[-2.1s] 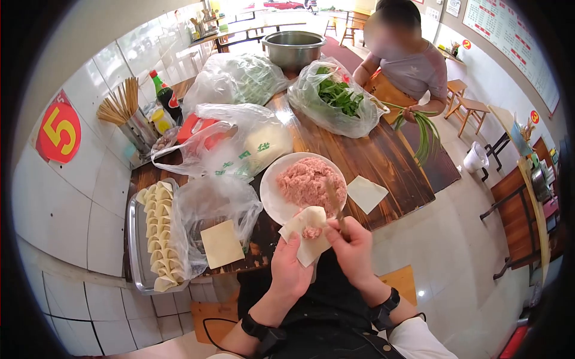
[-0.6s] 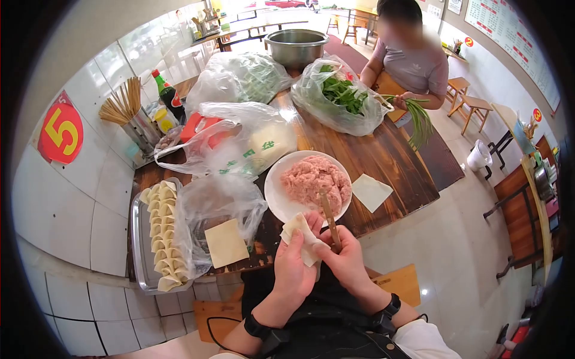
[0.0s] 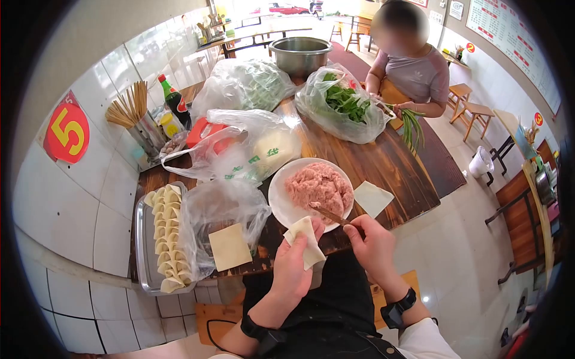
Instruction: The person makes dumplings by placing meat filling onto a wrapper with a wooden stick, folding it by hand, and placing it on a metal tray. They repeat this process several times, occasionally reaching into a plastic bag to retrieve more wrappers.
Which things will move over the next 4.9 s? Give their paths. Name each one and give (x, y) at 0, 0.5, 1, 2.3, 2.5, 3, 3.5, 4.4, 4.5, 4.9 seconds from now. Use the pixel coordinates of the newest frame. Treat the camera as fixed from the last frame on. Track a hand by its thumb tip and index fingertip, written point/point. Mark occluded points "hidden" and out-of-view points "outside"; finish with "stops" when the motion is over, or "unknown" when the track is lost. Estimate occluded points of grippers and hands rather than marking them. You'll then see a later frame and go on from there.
flat wooden stick: (334, 217) (351, 220) (304, 236) (342, 211) (336, 216) (325, 224) (326, 226) (347, 221) (345, 224) (336, 222)
square dumpling wrapper: (305, 242) (306, 245) (305, 246) (152, 242) (139, 212) (153, 207) (151, 199) stops
square dumpling wrapper: (230, 247) (230, 247) (230, 247) (230, 247) (230, 247) (230, 247) (230, 247) (230, 247) (230, 246) (212, 234)
left hand: (303, 233)/(309, 219) (293, 233)/(301, 226) (306, 237)/(308, 236) (158, 247)/(152, 227) (140, 216)/(136, 201) (148, 210)/(148, 203) (141, 196)/(138, 188) (238, 253)/(234, 250) (234, 252)/(232, 249) (200, 229)/(204, 223)
right hand: (346, 228)/(353, 229) (324, 246)/(326, 241) (322, 242)/(325, 237) (339, 238)/(341, 232) (335, 240)/(337, 237) (328, 242)/(331, 241) (331, 243)/(333, 244) (363, 232)/(367, 230) (363, 234)/(367, 232) (359, 231)/(359, 226)

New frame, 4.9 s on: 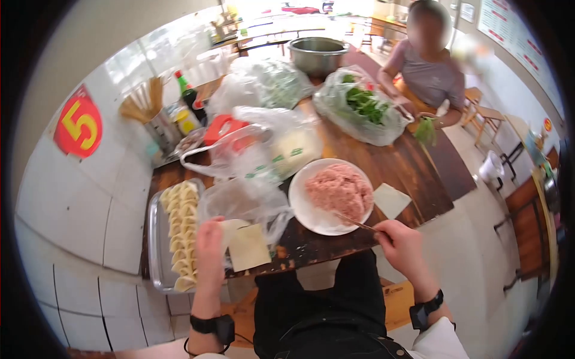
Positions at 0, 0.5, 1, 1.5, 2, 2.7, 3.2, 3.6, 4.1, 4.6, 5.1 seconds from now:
flat wooden stick: (358, 223) (364, 202) (345, 231) (349, 251) (344, 223) (301, 272) (348, 236) (334, 237) (316, 242) (297, 245) (323, 228)
square dumpling wrapper: (230, 233) (291, 272) (317, 252) (317, 252) (324, 256) (315, 252) (322, 261) (317, 254) (320, 259) (317, 251) (316, 263)
left hand: (220, 228)/(223, 222) (269, 262)/(285, 253) (301, 243)/(315, 234) (302, 241)/(317, 231) (305, 250)/(321, 234) (307, 249)/(317, 230) (320, 251)/(328, 238) (311, 246)/(319, 233) (312, 250)/(315, 249) (319, 256)/(322, 244) (314, 264)/(310, 243)
right hand: (380, 232)/(380, 228) (372, 216)/(370, 216) (369, 234)/(370, 232) (379, 260)/(372, 257) (354, 245)/(348, 242) (323, 272)/(323, 259) (366, 244)/(371, 239) (327, 264)/(331, 262) (334, 256)/(332, 250) (326, 248)/(327, 243) (320, 257)/(327, 255)

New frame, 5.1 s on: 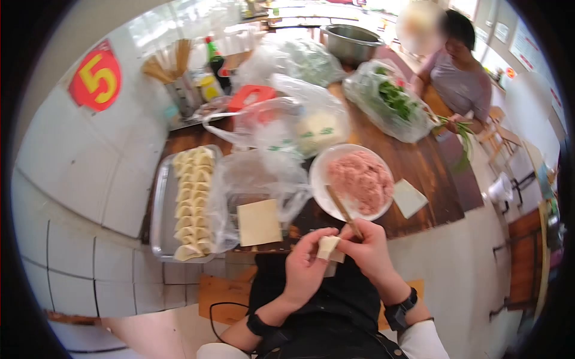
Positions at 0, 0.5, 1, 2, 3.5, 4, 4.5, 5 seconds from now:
flat wooden stick: (344, 213) (368, 214) (361, 216) (352, 222) (381, 218) (377, 216) (374, 228) (379, 236)
square dumpling wrapper: (330, 249) (171, 179) (171, 172) (177, 168) stops
square dumpling wrapper: (260, 223) (260, 223) (260, 223) (260, 223) (242, 213) (316, 247) (342, 237) (341, 242)
left hand: (329, 249)/(328, 226) (174, 183)/(178, 169) (170, 177)/(174, 170) (171, 165)/(165, 154) (232, 203)/(241, 196) (300, 240)/(315, 230) (328, 221)/(346, 214) (327, 230)/(343, 224)
right hand: (336, 242)/(343, 241) (364, 242)/(369, 241) (359, 240)/(364, 240) (352, 245)/(358, 246) (408, 229)/(411, 232) (401, 222)/(404, 225) (398, 233)/(398, 233) (400, 249)/(402, 247)

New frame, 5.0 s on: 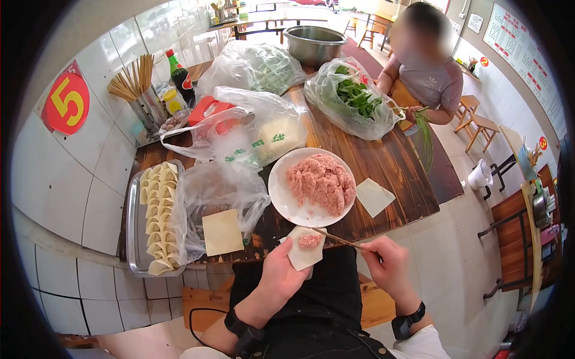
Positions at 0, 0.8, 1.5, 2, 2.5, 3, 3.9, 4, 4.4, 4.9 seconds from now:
flat wooden stick: (340, 240) (353, 209) (293, 234) (322, 231) (323, 218) (343, 216) (280, 239) (304, 229) (325, 207) (340, 206)
square dumpling wrapper: (305, 247) (298, 219) (301, 227) (291, 242) (296, 240) (297, 239) (294, 244) (295, 239) (235, 241) (139, 203)
left hand: (288, 237)/(304, 229) (277, 215)/(292, 200) (291, 225)/(304, 209) (290, 229)/(298, 216) (294, 229)/(302, 216) (284, 228)/(293, 227) (299, 243)/(297, 220) (299, 245)/(292, 218) (239, 246)/(241, 223) (141, 207)/(142, 195)
right hand: (364, 251)/(365, 249) (371, 222)/(373, 218) (307, 240)/(309, 231) (340, 241)/(341, 230) (334, 233)/(332, 236) (315, 237)/(315, 232) (310, 235)/(309, 230) (310, 236)/(311, 232) (313, 240)/(315, 234) (332, 237)/(335, 236)

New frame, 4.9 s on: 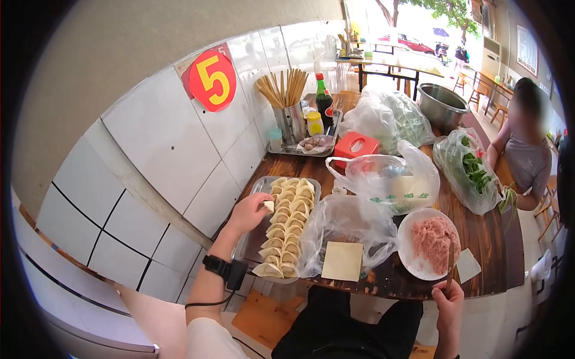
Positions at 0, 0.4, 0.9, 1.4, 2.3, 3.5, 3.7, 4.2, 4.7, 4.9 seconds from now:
flat wooden stick: (450, 266) (441, 268) (440, 271) (442, 269) (447, 273) (433, 299) (442, 283) (436, 296) (450, 271) (453, 274)
square dumpling wrapper: (342, 261) (342, 261) (342, 261) (342, 261) (327, 244) (401, 290) (402, 290) (401, 290) (413, 293) (413, 289)
left hand: (267, 209)/(272, 199) (268, 210)/(275, 200) (272, 204)/(272, 188) (347, 258)/(346, 245) (329, 238)/(335, 233) (399, 276)/(412, 272) (401, 276)/(413, 271) (398, 277)/(411, 274) (409, 282)/(421, 272) (411, 279)/(421, 269)
right hand: (435, 290)/(437, 290) (428, 290)/(430, 289) (427, 293)/(429, 294) (450, 285)/(453, 281) (460, 282)/(461, 283) (448, 309)/(449, 311) (455, 295)/(456, 295) (448, 310)/(450, 308) (437, 290)/(434, 286) (433, 288)/(432, 287)

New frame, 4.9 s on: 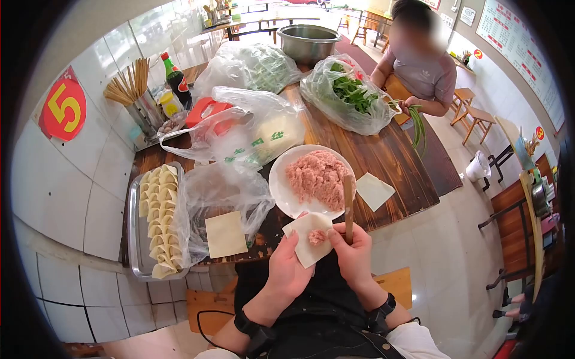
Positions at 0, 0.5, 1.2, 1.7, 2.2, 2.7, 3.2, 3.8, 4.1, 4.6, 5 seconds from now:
flat wooden stick: (349, 208) (290, 242) (327, 219) (341, 213) (286, 230) (290, 233) (340, 202) (341, 204) (332, 209) (329, 212) (340, 206)
square dumpling wrapper: (310, 238) (299, 238) (299, 241) (301, 239) (299, 242) (301, 241) (224, 246) (143, 216) stops
left hand: (295, 230)/(307, 214) (287, 230)/(299, 214) (298, 229)/(306, 216) (287, 227)/(295, 226) (301, 238)/(304, 233) (304, 242)/(299, 219) (222, 254)/(219, 228) (139, 221)/(140, 208) (144, 218)/(141, 205) (131, 185)/(133, 178) (172, 226)/(164, 211)
right hand: (330, 231)/(329, 229) (309, 252)/(308, 238) (339, 232)/(340, 235) (317, 239)/(318, 235) (315, 236)/(319, 232) (311, 230)/(315, 229) (333, 231)/(337, 226) (339, 229)/(343, 229) (331, 232)/(335, 233) (332, 234)/(335, 235) (353, 223)/(353, 220)

